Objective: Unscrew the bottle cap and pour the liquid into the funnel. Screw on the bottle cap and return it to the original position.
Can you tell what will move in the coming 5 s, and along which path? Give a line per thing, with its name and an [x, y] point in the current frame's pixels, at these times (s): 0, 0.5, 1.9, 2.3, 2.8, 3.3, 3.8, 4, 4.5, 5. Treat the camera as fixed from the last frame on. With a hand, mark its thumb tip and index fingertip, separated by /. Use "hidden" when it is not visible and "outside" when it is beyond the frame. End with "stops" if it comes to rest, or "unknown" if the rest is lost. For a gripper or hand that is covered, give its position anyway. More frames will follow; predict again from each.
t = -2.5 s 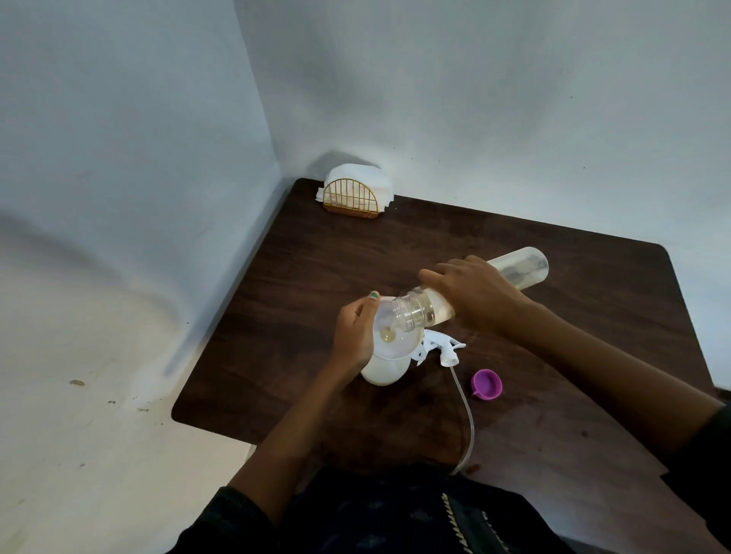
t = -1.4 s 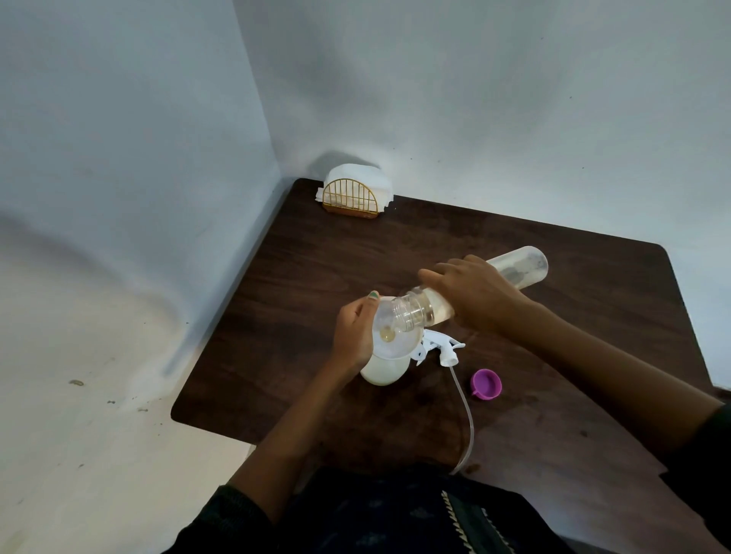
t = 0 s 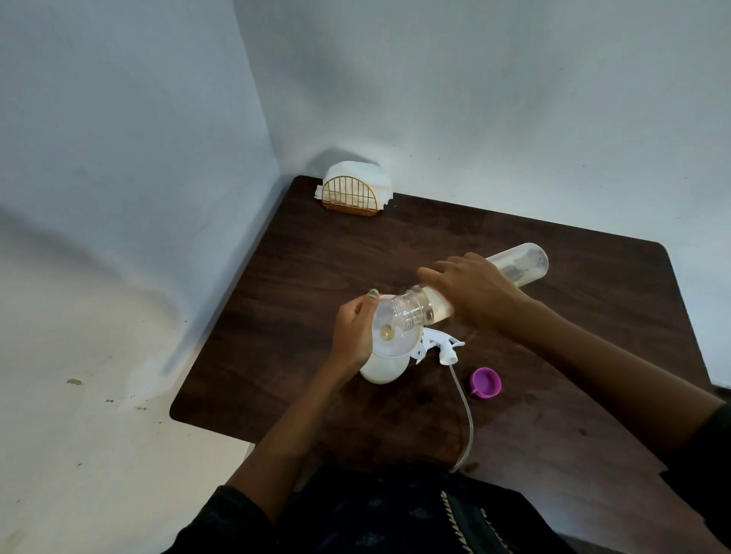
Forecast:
clear glass bottle: [471, 286] [471, 285] [470, 287] [442, 300] [474, 260] [475, 212] [452, 174] [451, 177] [449, 176] [443, 149]
purple bottle cap: [485, 383] [485, 383] [485, 383] [485, 383] [485, 383] [485, 383] [485, 383] [480, 372] [577, 26] outside
left hand: [373, 290]/[388, 306] [372, 291]/[386, 308] [375, 292]/[391, 301] [372, 287]/[397, 293] [460, 245]/[442, 209] [509, 199]/[495, 168] [485, 148]/[465, 132] [484, 152]/[462, 134] [488, 135]/[460, 119] [493, 90]/[462, 70]
right hand: [435, 306]/[416, 277] [436, 305]/[418, 276] [435, 305]/[417, 276] [426, 326]/[433, 296] [441, 256]/[454, 233] [443, 240]/[485, 181] [472, 398]/[470, 361] [475, 377]/[477, 359] [553, 40]/[569, 37] [459, 44]/outside

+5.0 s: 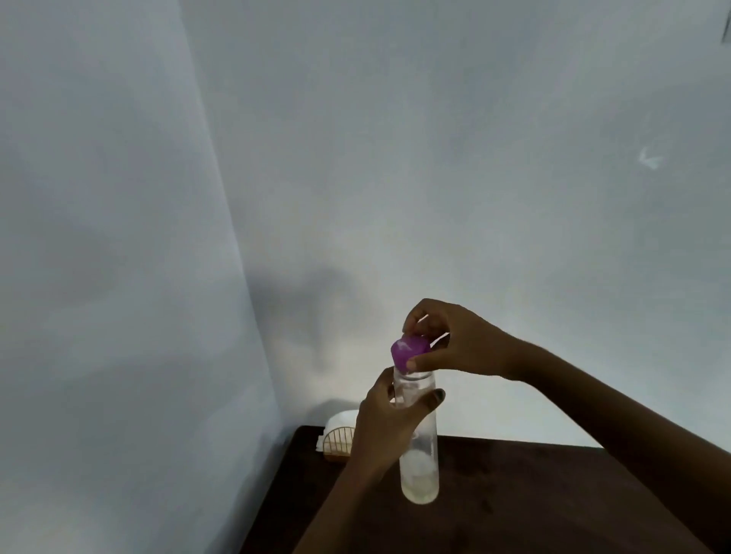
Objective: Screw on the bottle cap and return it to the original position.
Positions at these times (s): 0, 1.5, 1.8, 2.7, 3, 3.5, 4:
clear glass bottle: [417, 432] [429, 430] [424, 426] [441, 471] [440, 438] [427, 416] [425, 415]
purple bottle cap: [411, 353] [432, 360] [421, 353] [435, 409] [434, 401] [423, 384] [422, 381]
left hand: [442, 385]/[417, 366] [459, 389]/[434, 366] [450, 383]/[426, 360] [476, 450]/[440, 419] [464, 444]/[429, 428] [446, 427]/[413, 413] [436, 428]/[406, 414]
right hand: [407, 366]/[407, 336] [404, 350]/[436, 348] [424, 356]/[389, 338] [437, 432]/[422, 405] [438, 418]/[420, 396] [429, 393]/[413, 376] [430, 389]/[417, 364]

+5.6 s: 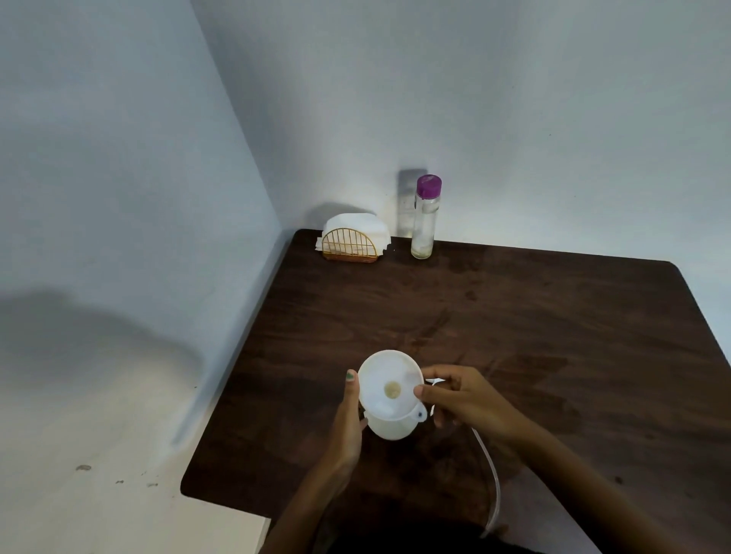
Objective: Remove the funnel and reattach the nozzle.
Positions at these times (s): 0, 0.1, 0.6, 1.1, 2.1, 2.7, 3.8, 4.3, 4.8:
white plastic funnel: [391, 385] [391, 387] [397, 384] [423, 347] [475, 253] [475, 252] [475, 252] hidden hidden
white spray nozzle with tube: [435, 383] [435, 383] [435, 383] [435, 383] [435, 383] [435, 383] [465, 326] [463, 246] [474, 239]
left hand: [346, 379]/[357, 388] [356, 379]/[371, 386] [360, 371]/[379, 376] [390, 339]/[401, 333] [480, 271]/[450, 248] [458, 266]/[449, 251] [431, 422]/[440, 411] [466, 452]/[467, 432] [429, 455]/[463, 429]
right hand: [414, 389]/[404, 380] [414, 390]/[406, 382] [422, 385]/[411, 379] [452, 349]/[436, 342] [480, 279]/[500, 241] [494, 302]/[498, 287] [466, 343]/[483, 325] [463, 264]/[490, 242] [475, 253]/[504, 232]

